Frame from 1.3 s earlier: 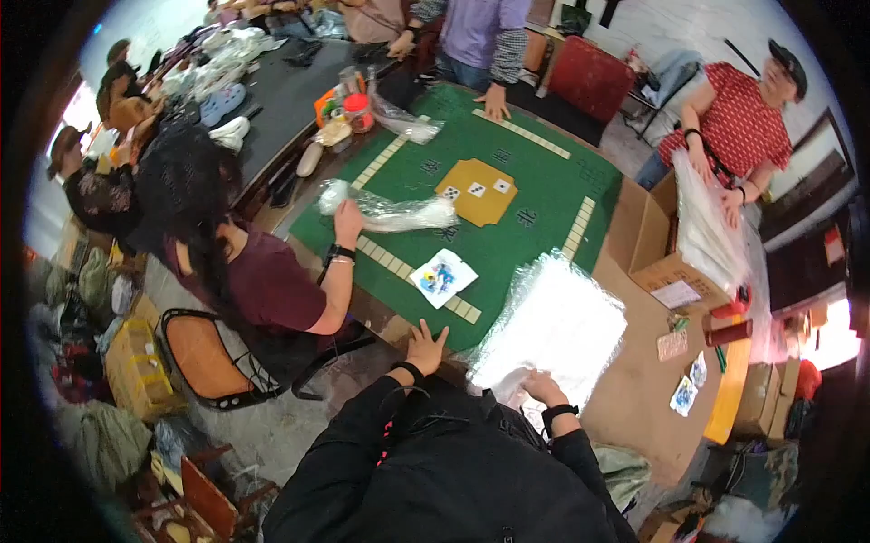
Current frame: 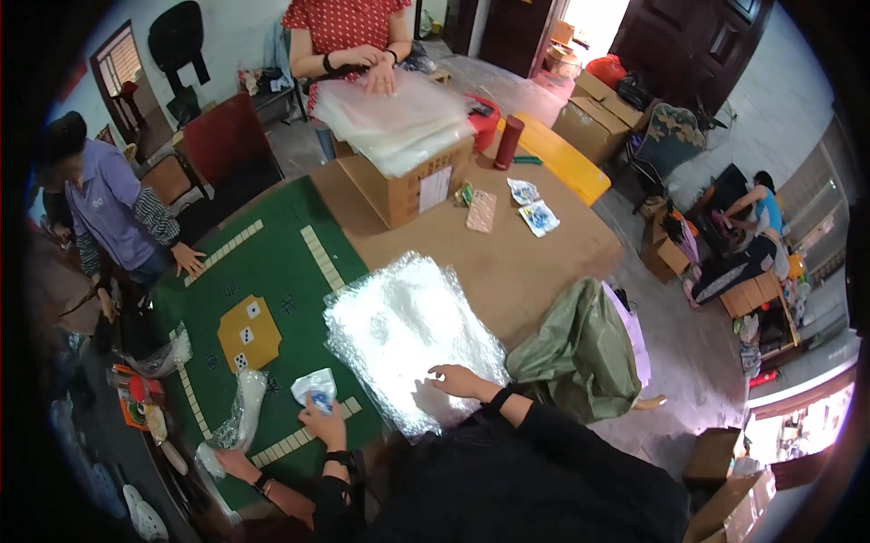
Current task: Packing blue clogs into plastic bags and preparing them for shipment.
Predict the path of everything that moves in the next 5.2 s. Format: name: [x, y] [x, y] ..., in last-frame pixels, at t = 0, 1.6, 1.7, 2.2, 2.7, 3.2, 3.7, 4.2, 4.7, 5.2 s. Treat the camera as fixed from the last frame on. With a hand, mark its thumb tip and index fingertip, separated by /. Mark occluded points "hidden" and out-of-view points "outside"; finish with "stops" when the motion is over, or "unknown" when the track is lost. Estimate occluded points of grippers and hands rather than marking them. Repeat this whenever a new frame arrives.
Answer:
white and blue small packet: [314, 390] [471, 238] stops
left hand: [334, 405]/[307, 393] [428, 408]/[413, 392] [428, 409]/[416, 392] [432, 415]/[418, 391] [430, 411]/[415, 385] [424, 419]/[420, 398] [431, 423]/[421, 402] [406, 401]/[402, 380] [429, 396]/[429, 372] [439, 421]/[428, 399]
right hand: [431, 383]/[430, 372] [494, 226]/[483, 211] [517, 201]/[503, 169] [526, 258]/[515, 207] [499, 333]/[489, 292] [465, 315]/[544, 186] [442, 323]/[432, 300] [452, 306]/[447, 282] [453, 302]/[448, 283] [462, 334]/[452, 322]

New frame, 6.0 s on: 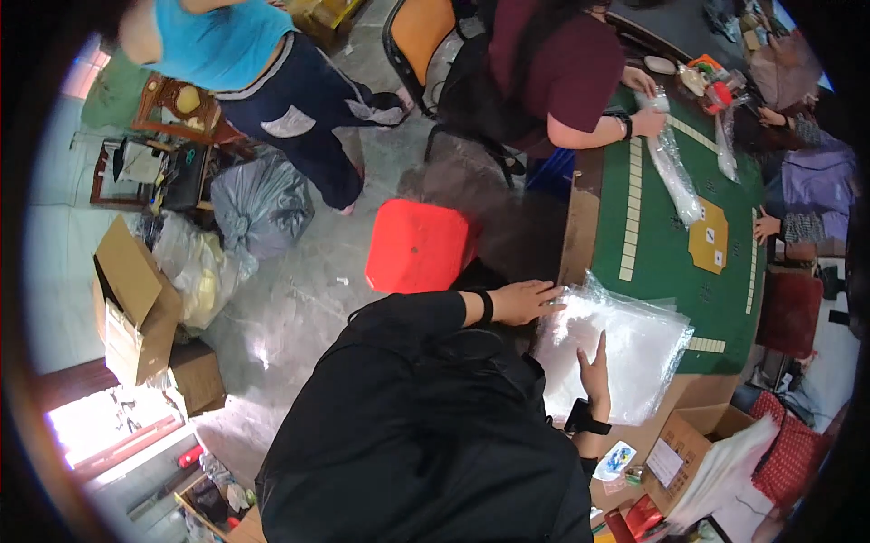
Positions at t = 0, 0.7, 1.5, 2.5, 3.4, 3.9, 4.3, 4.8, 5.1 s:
left hand: [535, 313]/[566, 306] [440, 200]/[420, 157] [530, 263]/[537, 253] [555, 301]/[583, 290] [574, 321]/[584, 306] [566, 308]/[572, 303] [567, 299]/[570, 288] [572, 303]/[580, 283] [578, 302]/[579, 295]
right hand: [579, 351]/[606, 331] [571, 353]/[598, 339] [567, 344]/[590, 332] [546, 336]/[568, 335] [551, 342]/[574, 337] [561, 345]/[583, 344] [565, 396]/[565, 424] [575, 385]/[567, 385] [566, 380]/[563, 376]

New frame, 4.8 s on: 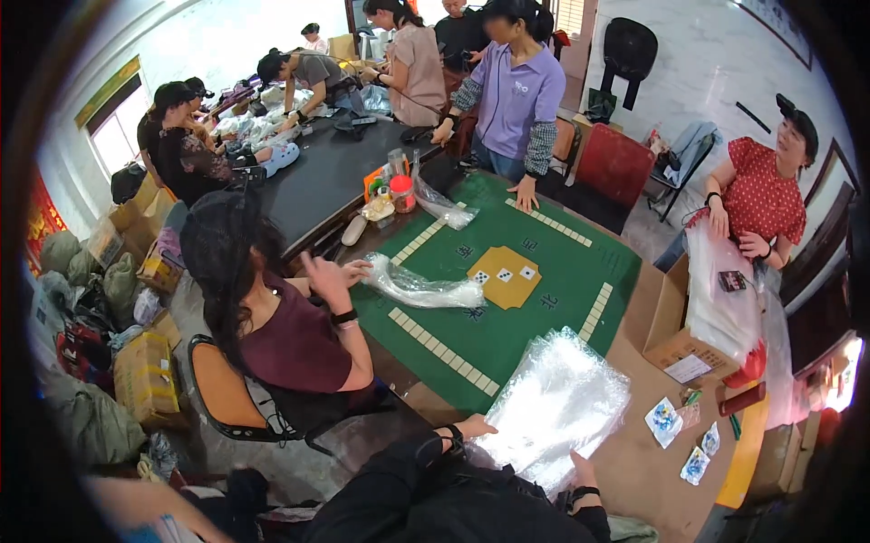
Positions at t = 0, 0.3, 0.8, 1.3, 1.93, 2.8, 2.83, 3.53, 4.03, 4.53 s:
left hand: [498, 432]/[488, 413] [499, 429]/[496, 422] [493, 420]/[488, 415] [506, 428]/[500, 428] [500, 422]/[488, 413] [444, 480]/[444, 475] [433, 484]/[434, 484] [383, 469]/[383, 493] [387, 439]/[388, 461] [380, 447]/[381, 466]
right hand: [572, 450]/[571, 453] [564, 456]/[562, 454] [563, 447]/[574, 445] [570, 452]/[577, 452] [540, 453]/[553, 434] [526, 439]/[532, 424] [526, 443]/[533, 430] [511, 456]/[518, 441] [512, 459]/[519, 443] [488, 455]/[481, 435]

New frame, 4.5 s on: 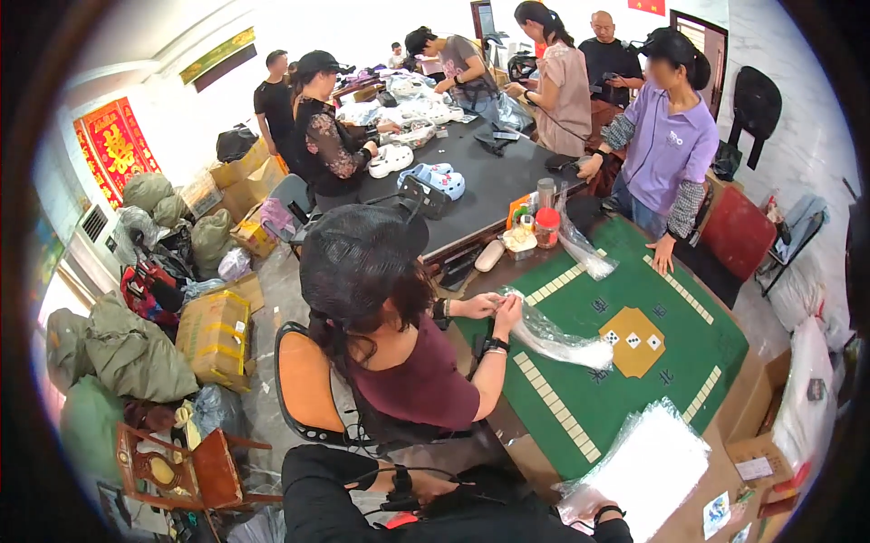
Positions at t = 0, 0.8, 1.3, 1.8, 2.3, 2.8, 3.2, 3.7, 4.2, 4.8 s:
left hand: [459, 483]/[453, 500] [389, 377]/[380, 394] [459, 488]/[451, 498] outside [377, 484]/[377, 491] [410, 460]/[418, 471] [438, 526]/[454, 528] [442, 493]/[463, 493] outside outside
right hand: [560, 513]/[559, 491] [576, 521]/[592, 511] [577, 524]/[598, 515] [574, 515]/[587, 514] [572, 513]/[584, 510] [576, 511]/[587, 506] [571, 515]/[588, 512] [573, 516]/[592, 513] [576, 526]/[598, 517] [574, 529]/[597, 516]

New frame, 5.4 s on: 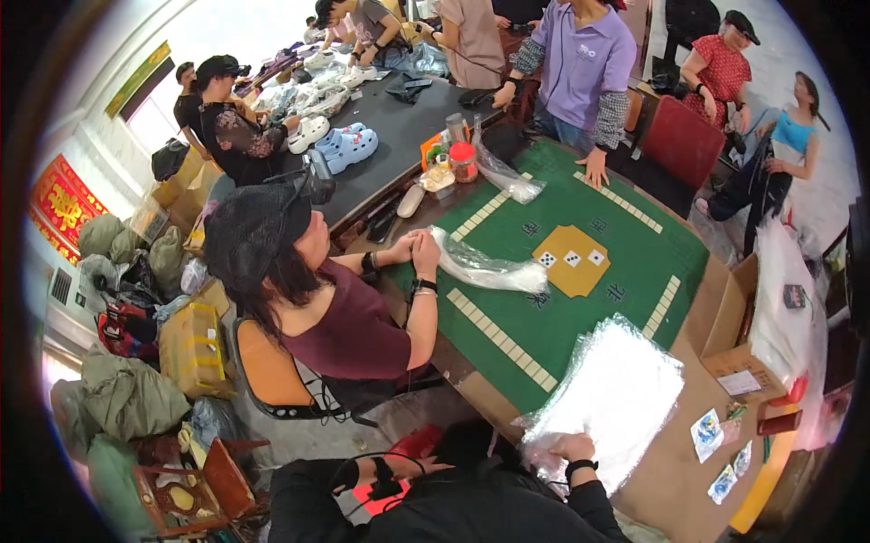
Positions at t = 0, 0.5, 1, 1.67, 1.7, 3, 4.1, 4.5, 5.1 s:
left hand: [446, 475]/[463, 464] [471, 480]/[484, 472] [483, 470]/[474, 457] [486, 349]/[470, 321] [485, 341]/[467, 314] [427, 198]/[389, 193] [464, 332]/[447, 311] [436, 219]/[397, 203] [408, 186]/[363, 181]

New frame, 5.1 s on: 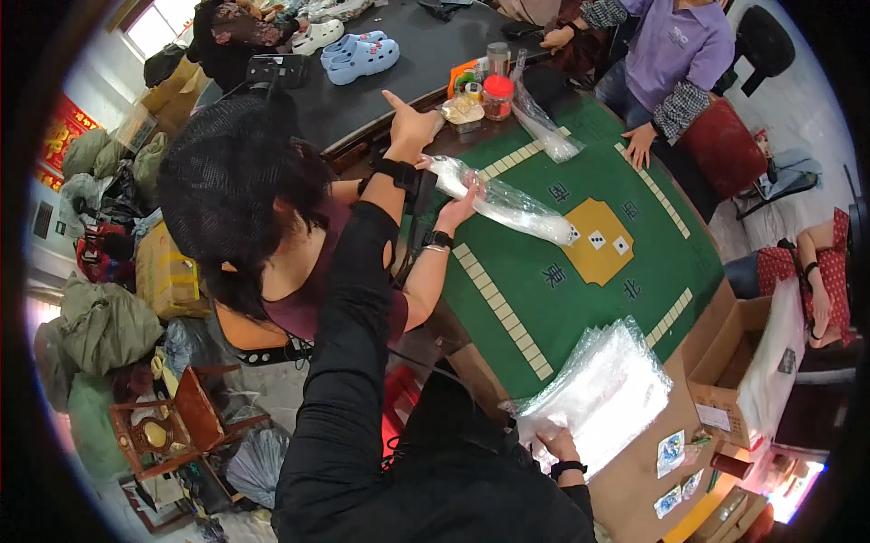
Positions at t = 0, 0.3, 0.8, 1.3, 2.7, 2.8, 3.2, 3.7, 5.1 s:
left hand: [432, 115]/[376, 100] [490, 174]/[459, 146] [536, 289]/[527, 257] [501, 382]/[505, 361] [496, 320]/[499, 297] [497, 323]/[500, 296] [488, 222]/[456, 195] [504, 204]/[480, 179] [488, 231]/[455, 199]

